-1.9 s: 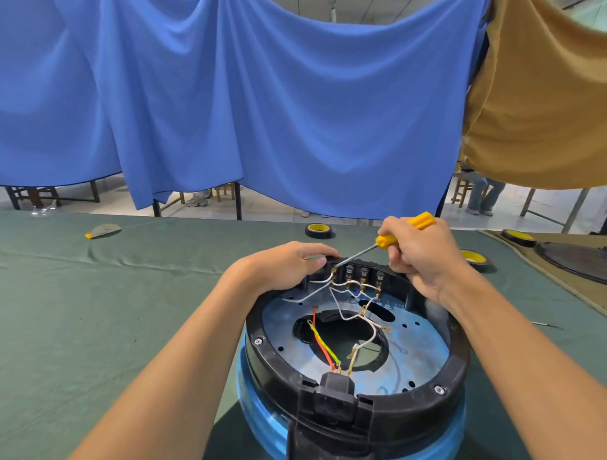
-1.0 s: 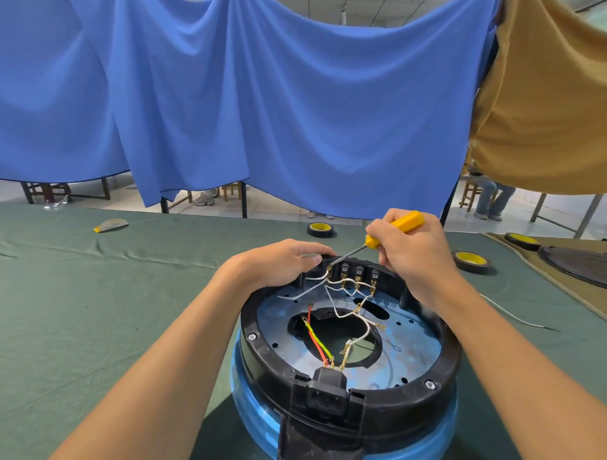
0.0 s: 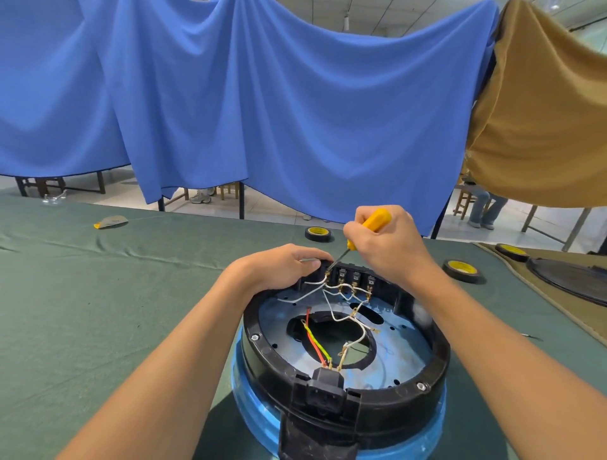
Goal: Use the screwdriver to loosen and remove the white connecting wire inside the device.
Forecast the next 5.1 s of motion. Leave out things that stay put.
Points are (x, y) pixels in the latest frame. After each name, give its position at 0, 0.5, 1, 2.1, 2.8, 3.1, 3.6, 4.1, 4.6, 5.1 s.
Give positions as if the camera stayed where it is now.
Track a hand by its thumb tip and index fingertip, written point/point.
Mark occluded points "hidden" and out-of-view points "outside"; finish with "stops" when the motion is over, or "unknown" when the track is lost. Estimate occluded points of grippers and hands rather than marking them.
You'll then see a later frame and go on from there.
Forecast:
yellow-handled screwdriver: (354, 243) (343, 224) (358, 241) (374, 250) (373, 250) (377, 250) (372, 249) (383, 247) (374, 249) (370, 242)
right hand: (349, 228)/(373, 244) (344, 209)/(350, 209) (357, 219)/(377, 248) (371, 235)/(366, 256) (373, 235)/(366, 258) (375, 235)/(369, 256) (370, 233)/(363, 260) (380, 236)/(376, 254) (370, 236)/(364, 257) (367, 237)/(371, 246)

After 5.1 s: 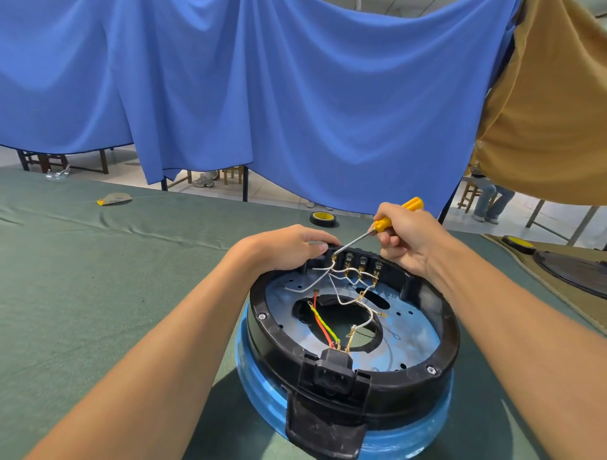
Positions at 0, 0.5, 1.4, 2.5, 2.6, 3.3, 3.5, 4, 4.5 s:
yellow-handled screwdriver: (378, 227) (369, 239) (374, 225) (375, 236) (370, 237) (378, 225) (377, 225) (368, 220) (359, 215)
left hand: (324, 243)/(342, 245) (325, 244)/(342, 246) (325, 243)/(342, 244) (335, 262)/(345, 247) (336, 261)/(346, 246) (327, 242)/(343, 246) stops
right hand: (376, 222)/(380, 230) (368, 220)/(384, 251) (374, 205)/(376, 235) (377, 211)/(382, 245) (374, 212)/(383, 246) (377, 218)/(383, 225) (376, 217)/(379, 228) (366, 218)/(376, 216) (355, 207)/(370, 208)

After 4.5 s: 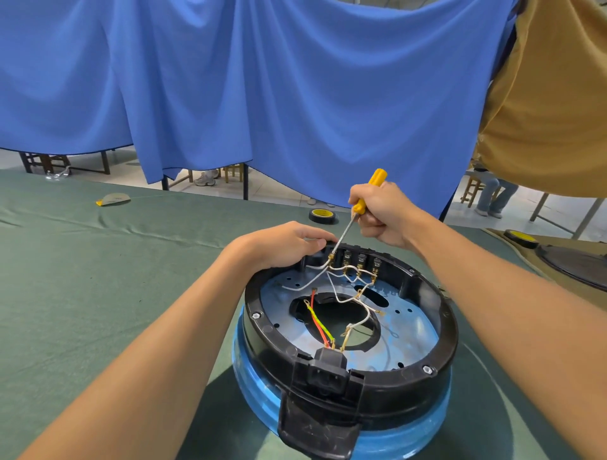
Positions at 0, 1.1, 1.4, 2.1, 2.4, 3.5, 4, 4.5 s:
yellow-handled screwdriver: (357, 212) (456, 274) (453, 275) (452, 275) (500, 239) (559, 306) (556, 326) (541, 298)
short white connecting wire: (318, 267) (311, 281) (312, 282) (326, 253) (389, 224) (502, 298) (512, 327) (517, 325)
left hand: (323, 239)/(340, 239) (306, 277)/(310, 277) (309, 288)/(309, 284) (322, 252)/(320, 257) (378, 230)/(377, 234) (430, 278)/(412, 246) (413, 303)/(408, 256) (361, 251)/(370, 236)
right hand: (353, 203)/(368, 204) (463, 251)/(443, 281) (459, 255)/(441, 282) (458, 256)/(440, 283) (505, 206)/(488, 231) (493, 289)/(504, 289) (520, 321)/(521, 327) (498, 284)/(509, 294)

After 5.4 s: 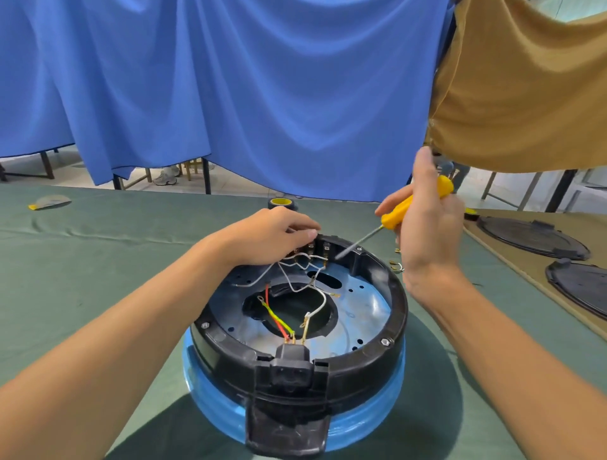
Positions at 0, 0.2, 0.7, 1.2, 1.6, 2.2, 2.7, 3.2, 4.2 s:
yellow-handled screwdriver: (392, 220) (384, 224) (373, 227) (368, 228) (361, 213) (376, 228) (371, 220) (358, 220) (348, 225)
left hand: (316, 231)/(324, 226) (321, 231)/(321, 227) (332, 225)/(309, 244) (336, 230)/(308, 244) (338, 231)/(309, 247) (337, 231)/(313, 249) (337, 230)/(306, 241) (338, 229)/(309, 246) (312, 221)/(310, 234)
right hand: (427, 155)/(384, 218) (388, 186)/(378, 226) (382, 207)/(377, 228) (377, 208)/(374, 229) (370, 194)/(382, 196) (384, 214)/(391, 225) (377, 211)/(384, 213) (362, 212)/(371, 207) (348, 203)/(352, 229)

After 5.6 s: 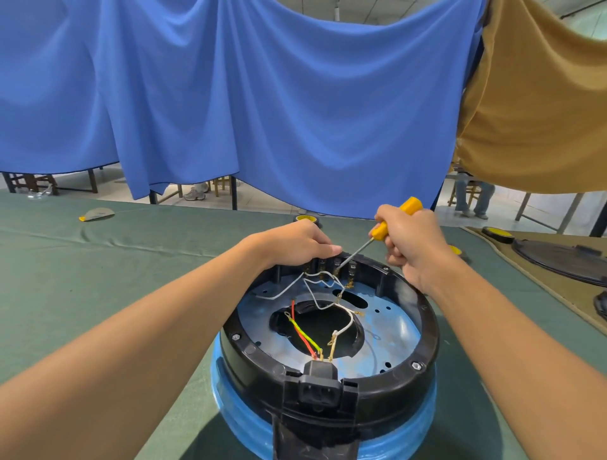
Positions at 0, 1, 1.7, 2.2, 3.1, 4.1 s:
yellow-handled screwdriver: (378, 233) (385, 244) (368, 227) (378, 229) (373, 229) (377, 237)
left hand: (341, 246)/(316, 258) (341, 246)/(316, 262) (341, 246)/(312, 257) (339, 246)/(310, 254) (341, 246)/(312, 254) (324, 246)/(315, 261)
right hand: (377, 221)/(376, 224) (385, 225)/(378, 244) (370, 220)/(375, 217) (380, 222)/(386, 222) (372, 211)/(382, 220) (378, 214)/(372, 240)

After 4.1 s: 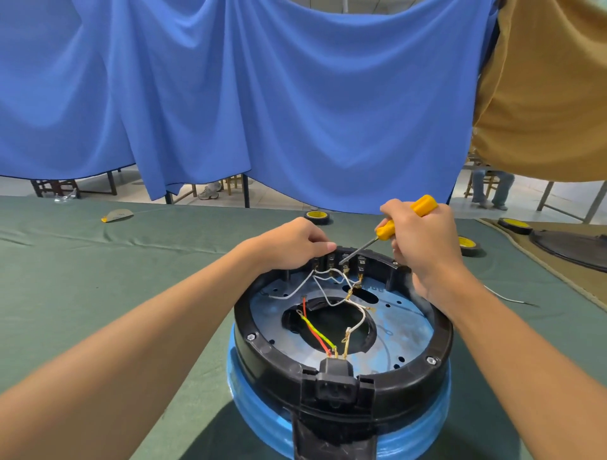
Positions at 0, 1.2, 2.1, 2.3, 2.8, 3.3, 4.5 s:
yellow-handled screwdriver: (385, 230) (372, 230) (372, 230) (371, 223) (375, 228) (376, 234) (379, 231)
left hand: (334, 241)/(325, 256) (339, 241)/(318, 260) (337, 244)/(307, 255) stops
right hand: (386, 208)/(381, 234) (371, 216)/(375, 228) (372, 215)/(378, 236) (370, 214)/(377, 214) (368, 210)/(376, 225) (374, 221)/(383, 228) (379, 221)/(402, 222)

